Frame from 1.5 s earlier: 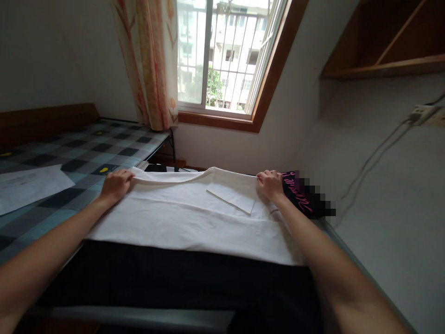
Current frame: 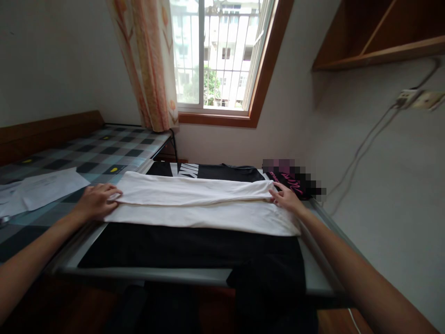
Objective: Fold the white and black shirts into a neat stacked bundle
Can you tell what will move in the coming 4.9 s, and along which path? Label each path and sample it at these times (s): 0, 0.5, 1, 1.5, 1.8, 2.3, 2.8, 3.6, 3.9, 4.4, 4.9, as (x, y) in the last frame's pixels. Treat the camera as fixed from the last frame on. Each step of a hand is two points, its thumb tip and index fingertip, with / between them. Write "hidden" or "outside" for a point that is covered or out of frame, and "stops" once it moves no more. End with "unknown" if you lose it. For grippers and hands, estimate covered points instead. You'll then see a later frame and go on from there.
left hand: (119, 201)/(122, 196) (171, 204)/(172, 205) (137, 202)/(137, 202) (117, 204)/(120, 204) (115, 204)/(119, 204) (165, 206)/(166, 206) (204, 207)/(203, 208) (113, 196)/(119, 197) (112, 194)/(114, 198) (183, 209)/(187, 203) (211, 207)/(209, 210)
right hand: (270, 190)/(270, 184) (269, 199)/(267, 197) (271, 202)/(270, 203) (273, 204)/(274, 205) (274, 205)/(276, 205) (245, 204)/(244, 203) (240, 203)/(240, 204) (270, 204)/(270, 205) (271, 205)/(270, 205) (236, 191)/(236, 189) (215, 194)/(216, 186)

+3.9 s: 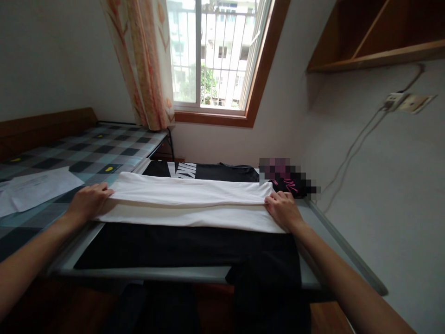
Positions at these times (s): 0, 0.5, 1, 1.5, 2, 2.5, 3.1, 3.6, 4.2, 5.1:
left hand: (108, 194)/(110, 198) (181, 208)/(185, 202) (209, 206)/(207, 209) (194, 196)/(192, 185) unknown
right hand: (267, 203)/(266, 203) (234, 189)/(234, 188) (213, 193)/(214, 185) (220, 193)/(221, 184) (249, 187)/(255, 182) (241, 187)/(243, 182) (254, 187)/(259, 183) (221, 195)/(223, 185) (239, 190)/(243, 184) (244, 191)/(248, 184)

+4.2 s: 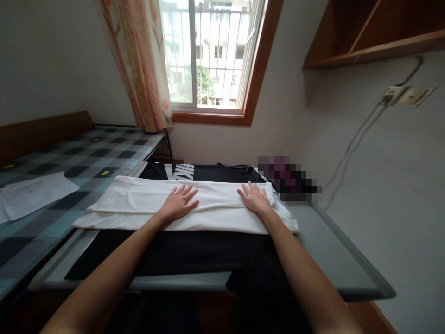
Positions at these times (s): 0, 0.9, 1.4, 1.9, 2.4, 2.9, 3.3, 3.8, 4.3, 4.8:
white shirt: (193, 205) (191, 204) (190, 204) (210, 206) stops

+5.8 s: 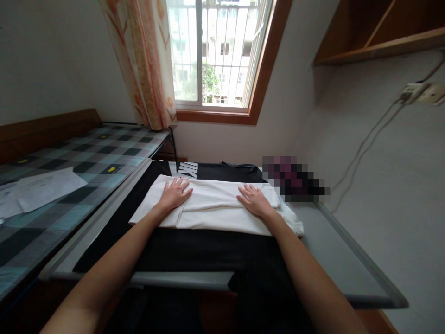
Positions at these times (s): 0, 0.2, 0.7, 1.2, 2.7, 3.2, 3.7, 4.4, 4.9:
left hand: (192, 190)/(190, 181) (182, 180)/(182, 173) (177, 184)/(171, 177) (191, 192)/(190, 182) (197, 198)/(194, 186) (187, 198)/(186, 188) (185, 196)/(186, 187) (185, 195)/(188, 188) (192, 190)/(191, 187)
right hand: (238, 196)/(238, 188) (238, 196)/(238, 189) (238, 197)/(238, 189) (238, 197)/(238, 189) (226, 201)/(226, 189) (229, 200)/(228, 190) stops

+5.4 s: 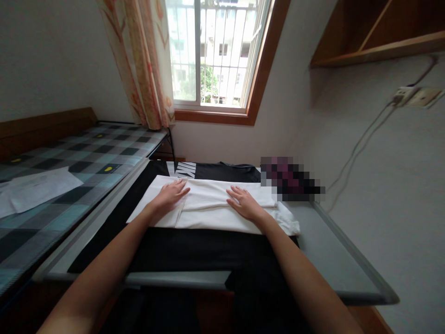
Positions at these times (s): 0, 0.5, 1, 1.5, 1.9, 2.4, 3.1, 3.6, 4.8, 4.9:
left hand: (187, 189)/(186, 182) (174, 186)/(170, 178) (191, 195)/(193, 186) (188, 194)/(192, 185) stops
right hand: (227, 201)/(226, 191) (227, 201)/(226, 191) (230, 196)/(231, 187) (259, 197)/(262, 191) (274, 198)/(281, 204) (272, 201)/(276, 203) (270, 201)/(270, 200) (270, 200)/(266, 192) (275, 205)/(282, 206) (276, 206)/(282, 205)

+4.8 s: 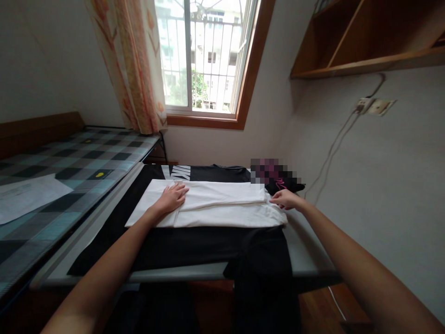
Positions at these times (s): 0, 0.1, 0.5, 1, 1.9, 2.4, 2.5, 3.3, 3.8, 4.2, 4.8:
white shirt: (207, 204) (207, 204) (207, 204) (205, 204) (191, 202) stops
left hand: (184, 197)/(188, 190) (184, 197)/(188, 190) (184, 197)/(188, 190) (184, 197)/(188, 190) (209, 219)/(213, 207) (214, 222)/(217, 218) (214, 222)/(217, 218) (206, 216)/(200, 218) (181, 199)/(177, 191) (179, 197)/(178, 198) (206, 215)/(209, 204)
right hand: (265, 202)/(271, 202) (266, 203)/(270, 201) (265, 196)/(268, 198) (253, 190)/(252, 184) (218, 181)/(218, 179) (212, 181)/(215, 181) (212, 182)/(214, 181) (206, 177)/(206, 176) (232, 175)/(230, 181) (231, 179)/(228, 184) (230, 181)/(228, 182)

